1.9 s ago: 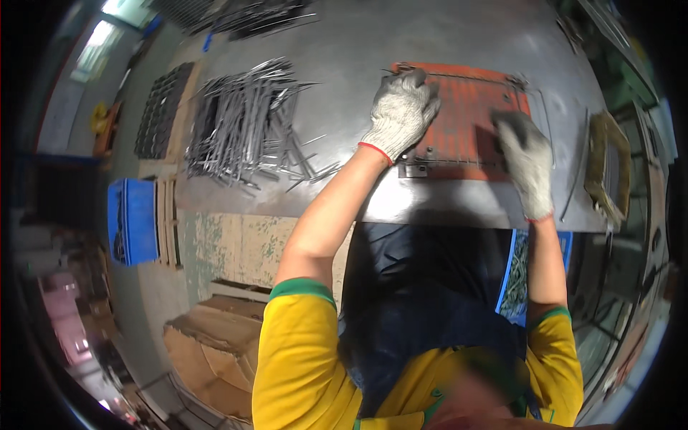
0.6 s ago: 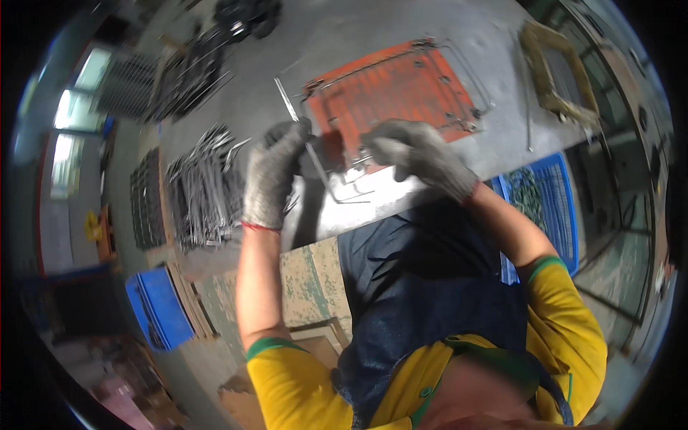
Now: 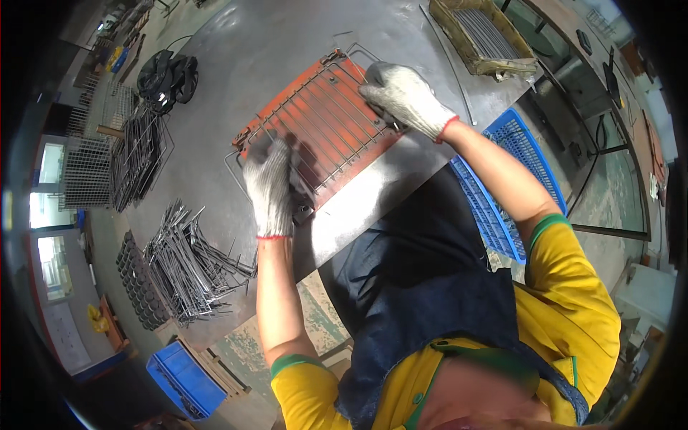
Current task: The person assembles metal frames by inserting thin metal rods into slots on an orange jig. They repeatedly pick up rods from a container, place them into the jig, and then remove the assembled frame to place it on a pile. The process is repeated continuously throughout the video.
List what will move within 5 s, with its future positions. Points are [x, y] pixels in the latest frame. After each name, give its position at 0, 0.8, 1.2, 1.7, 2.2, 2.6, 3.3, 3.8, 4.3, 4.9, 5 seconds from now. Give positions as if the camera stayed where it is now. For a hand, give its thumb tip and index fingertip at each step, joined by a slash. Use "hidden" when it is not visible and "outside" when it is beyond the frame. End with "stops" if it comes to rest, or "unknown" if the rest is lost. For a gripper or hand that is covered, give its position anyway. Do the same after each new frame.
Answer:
orange jig with wire rack: [319, 132] [319, 132] [319, 132] [319, 132] [319, 132] [319, 132] [333, 122] [361, 27] outside stops
bent metal wire: [294, 177] [296, 162] [298, 154] [272, 168] [276, 170] hidden hidden hidden hidden hidden hidden
left hand: [283, 139]/[280, 134] [344, 102]/[335, 95] [273, 125]/[256, 113] [263, 155]/[264, 149] [291, 167]/[280, 152] [287, 163]/[278, 152] [281, 196]/[302, 204] [360, 82]/[342, 78] [288, 149]/[277, 144] stops
right hand: [364, 96]/[371, 103] [362, 102]/[357, 94] [347, 184]/[339, 176] [308, 207]/[301, 201] [304, 207]/[303, 191] [297, 185]/[291, 180] [428, 131]/[424, 117] [423, 122]/[419, 113] [409, 80]/[411, 78] stops

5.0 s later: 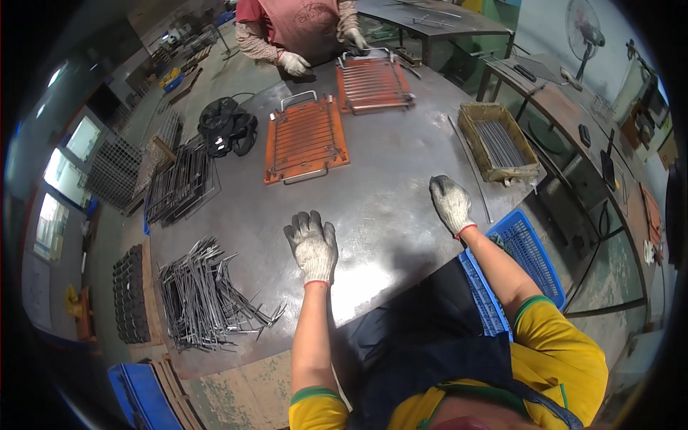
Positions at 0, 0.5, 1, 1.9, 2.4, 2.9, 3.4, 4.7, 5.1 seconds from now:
orange jig with red clamps: [305, 140] [308, 134] [337, 182] [334, 217] [337, 216] [344, 216] stops
bundle of straight metal rods: hidden hidden hidden [491, 139] [502, 128] [445, 173] [368, 237] [353, 197] [356, 192]
left hand: [327, 226]/[316, 217] [338, 173]/[321, 160] [355, 233]/[345, 232] [280, 269]/[268, 259] [279, 251]/[269, 245] [291, 242]/[263, 234] [377, 234]/[380, 220] [346, 183]/[355, 185] [352, 181]/[340, 178]
right hand: [434, 184]/[435, 182] [430, 186]/[432, 185] [431, 183]/[433, 180] [483, 143]/[484, 144] [498, 131]/[496, 133] [440, 177]/[429, 174] [381, 249]/[376, 243] [380, 216]/[366, 212] [376, 221]/[365, 214]

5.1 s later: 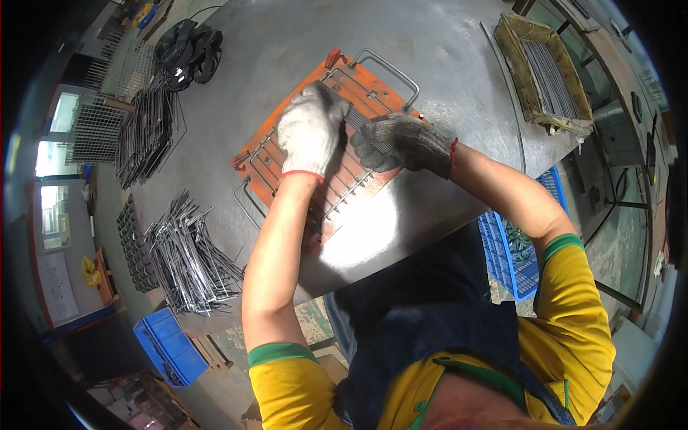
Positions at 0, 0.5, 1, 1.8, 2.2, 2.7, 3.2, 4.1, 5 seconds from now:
bundle of straight metal rods: [350, 115] [367, 134] [346, 151] [341, 159] [338, 158] [339, 155] [337, 159] [338, 176] [338, 176]
left hand: [344, 101]/[327, 96] [369, 112]/[359, 87] [363, 157]/[357, 127] [343, 161]/[343, 127] [354, 158]/[346, 124] [366, 149]/[357, 113] [314, 163]/[300, 135] [320, 194]/[305, 167] [185, 216]/[192, 220]
right hand: [379, 153]/[363, 144] [403, 88]/[403, 83] [428, 124]/[421, 102] [425, 123]/[422, 104] [427, 106]/[426, 95] [426, 108]/[425, 97] [425, 101]/[425, 95] [436, 111]/[435, 95] [437, 106]/[437, 84]

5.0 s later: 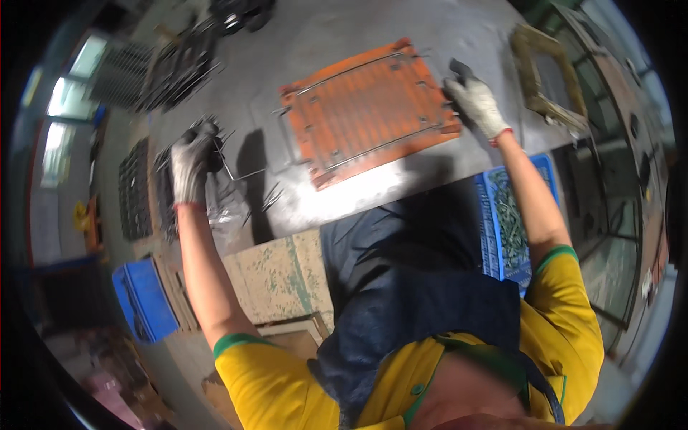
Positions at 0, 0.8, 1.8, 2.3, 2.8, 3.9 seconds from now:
bent metal wire: [222, 159] [419, 98] [409, 92] stops
bent metal wire: hidden hidden hidden [228, 155] [294, 148] [315, 134]
left hand: [212, 125]/[216, 133] [416, 81]/[401, 77] [313, 110]/[302, 102] [227, 165]/[229, 171] [275, 133]/[288, 134] [324, 122]/[315, 110]
right hand: [451, 78]/[453, 64] [437, 118]/[429, 122] [459, 113]/[456, 99] [457, 113]/[453, 101] [401, 154]/[398, 128] [330, 175]/[328, 165]

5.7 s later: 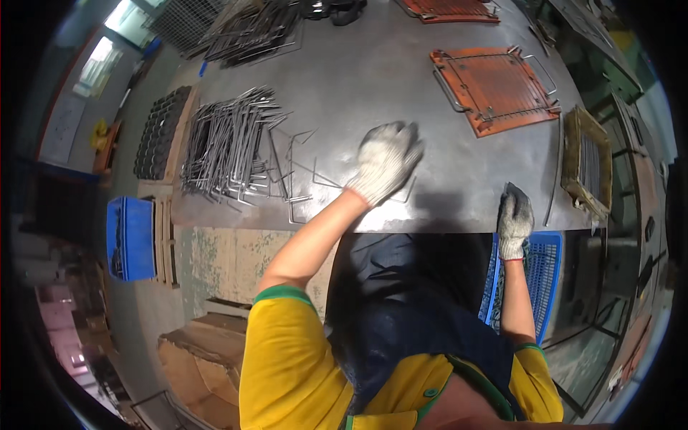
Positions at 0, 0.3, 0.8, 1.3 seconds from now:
U-shaped metal wire: [389, 195] [379, 207] [422, 200] [424, 201]
left hand: [423, 144]/[415, 127] [360, 203]/[363, 192] [403, 193]/[407, 185] [286, 172]/[280, 155]
right hand: [509, 195]/[510, 185] [510, 192]/[511, 184] [498, 187]/[499, 179] [393, 201]/[393, 184]

